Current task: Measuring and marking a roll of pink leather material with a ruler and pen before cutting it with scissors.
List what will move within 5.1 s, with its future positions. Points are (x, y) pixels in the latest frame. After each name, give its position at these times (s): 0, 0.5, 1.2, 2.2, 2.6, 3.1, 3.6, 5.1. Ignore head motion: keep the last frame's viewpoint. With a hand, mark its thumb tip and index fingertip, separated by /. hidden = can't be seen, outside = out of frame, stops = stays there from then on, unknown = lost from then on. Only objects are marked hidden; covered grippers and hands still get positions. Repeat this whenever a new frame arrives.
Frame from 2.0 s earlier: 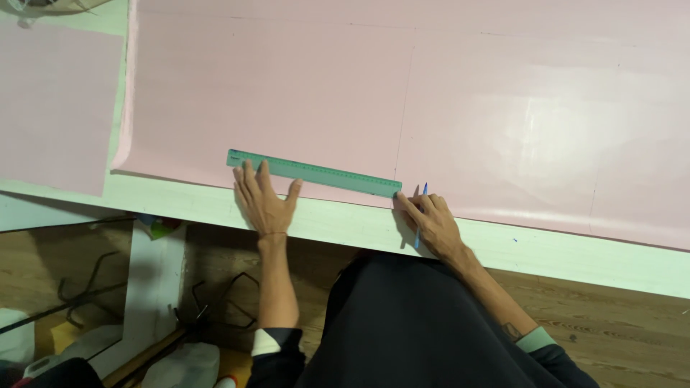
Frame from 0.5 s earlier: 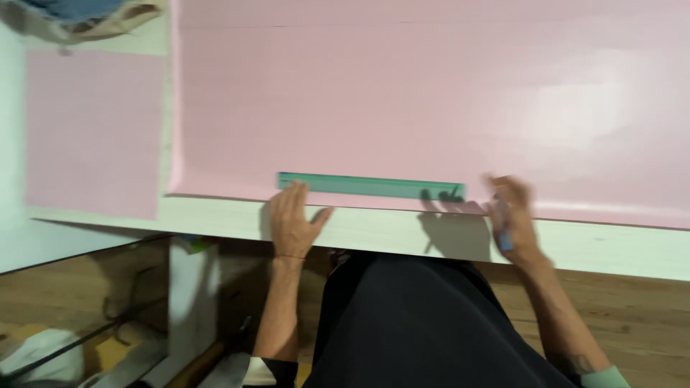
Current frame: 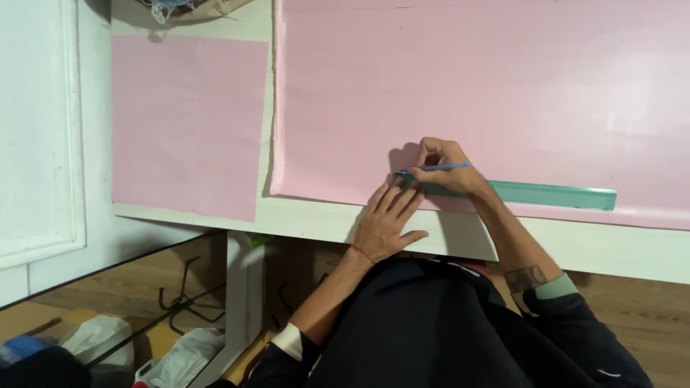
green plastic ruler: (505, 192) (505, 192) (492, 176) (496, 178) (496, 178) (496, 178) (497, 179) (394, 109)
blue ballpoint pen: (434, 168) (433, 165) (454, 144) (437, 159) (428, 163) (429, 162) (447, 145) (525, 205)
left hand: (430, 234)/(420, 192) (430, 227)/(421, 187) (432, 226)/(424, 182) (432, 224)/(418, 185) (432, 224)/(418, 184) (433, 224)/(418, 186) (427, 225)/(415, 185) (387, 169)/(391, 81)
right hand: (414, 172)/(425, 168) (410, 164)/(425, 162) (426, 144)/(440, 146) (412, 163)/(425, 160) (406, 163)/(420, 162) (407, 161)/(421, 160) (423, 144)/(436, 145) (503, 191)/(514, 198)

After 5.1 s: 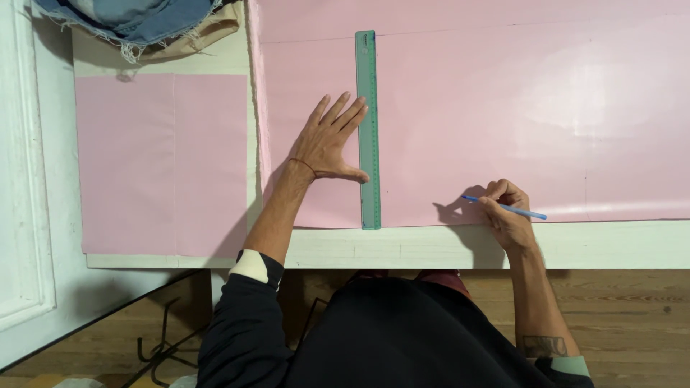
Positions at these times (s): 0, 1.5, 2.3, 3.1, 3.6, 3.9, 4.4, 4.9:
green plastic ruler: (369, 130) (362, 128) (361, 127) (364, 125) (367, 127) (322, 140) (294, 132) (316, 111)
blue ballpoint pen: (505, 207) (385, 50) (386, 47) (388, 62) (403, 253) (458, 230) (405, 238) (415, 222)
left hand: (370, 188)/(363, 106) (370, 188)/(362, 107) (370, 188)/(363, 106) (374, 187)/(365, 106) (375, 185)/(367, 104) (334, 191)/(324, 112) (312, 183)/(289, 158) (330, 179)/(305, 167)
right hand: (482, 197)/(493, 202) (389, 45)/(395, 47) (390, 41)/(395, 44) (391, 59)/(397, 64) (411, 244)/(414, 242) (459, 215)/(462, 211) (410, 237)/(404, 221) (395, 234)/(393, 213)

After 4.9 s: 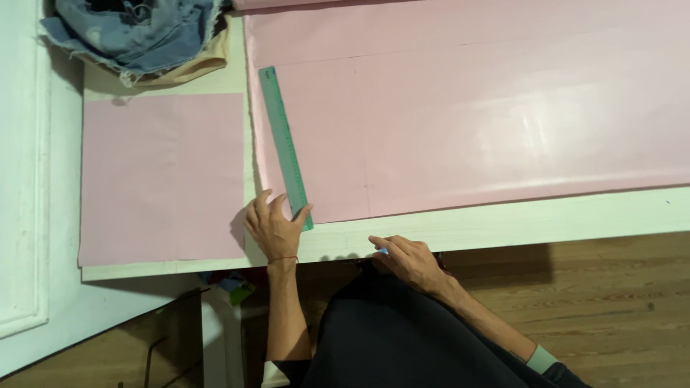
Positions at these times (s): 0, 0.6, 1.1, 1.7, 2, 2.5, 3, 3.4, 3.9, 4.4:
green plastic ruler: (285, 148) (283, 175) (184, 248) (127, 232) (127, 232) (145, 257) stops
blue ballpoint pen: (385, 251) (454, 289) (421, 292) (407, 273) (410, 269) (256, 336) (181, 296) (171, 275) stops
left hand: (310, 208)/(284, 198) (285, 221)/(268, 222) (217, 263)/(222, 269) (172, 262)/(184, 263) (185, 258)/(192, 260) (200, 266)/(194, 266) (206, 264)/(202, 260) (255, 253)/(242, 249) (361, 206)/(348, 195) (463, 220)/(468, 200)
right hand: (377, 258)/(373, 238) (420, 265)/(420, 250) (423, 258)/(424, 246) (425, 281)/(431, 259) (446, 261)/(446, 249) (337, 287)/(334, 273) (271, 242)/(240, 235) (344, 296)/(328, 282) (448, 275)/(449, 264) (538, 295)/(543, 287)

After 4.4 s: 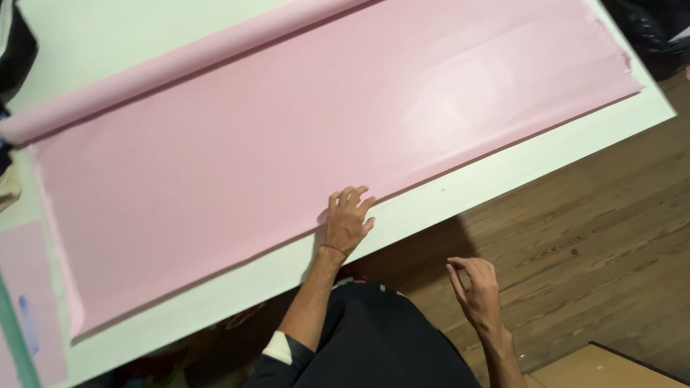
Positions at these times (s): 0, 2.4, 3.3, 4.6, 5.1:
gold-handled scissors: hidden outside (556, 46) (425, 185) (400, 209)
dark mate cup with straw: hidden outside outside (567, 383) (499, 387)
left hand: (373, 217)/(372, 198) (403, 17)/(354, 2) (406, 19)/outside outside/(481, 362) outside
right hand: (447, 265)/(449, 257) outside (539, 85)/(532, 73) (439, 200)/(431, 202) unknown

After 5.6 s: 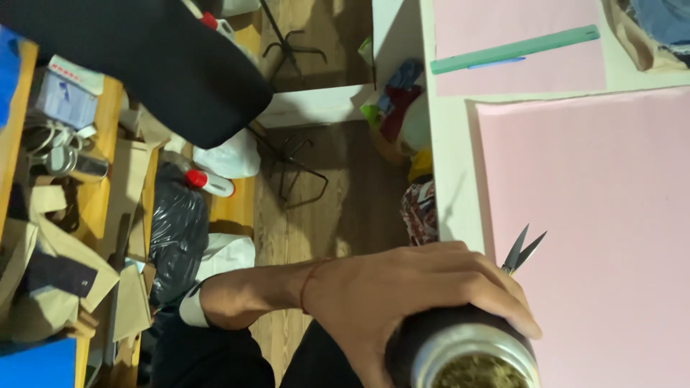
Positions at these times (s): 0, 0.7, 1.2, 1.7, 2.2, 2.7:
gold-handled scissors: (510, 265) (523, 289) (498, 313) (479, 331) (472, 337) (520, 320)
dark mate cup with straw: (464, 354) (419, 95) (484, 26) (488, 21) (496, 10) (496, 10)
left hand: (410, 387)/(472, 297) (433, 124)/(433, 48) (497, 52)/outside (502, 49)/outside (483, 49)/(455, 4) (547, 301)/(552, 299)
right hand: (512, 376)/(487, 365) (529, 311)/(494, 308) unknown

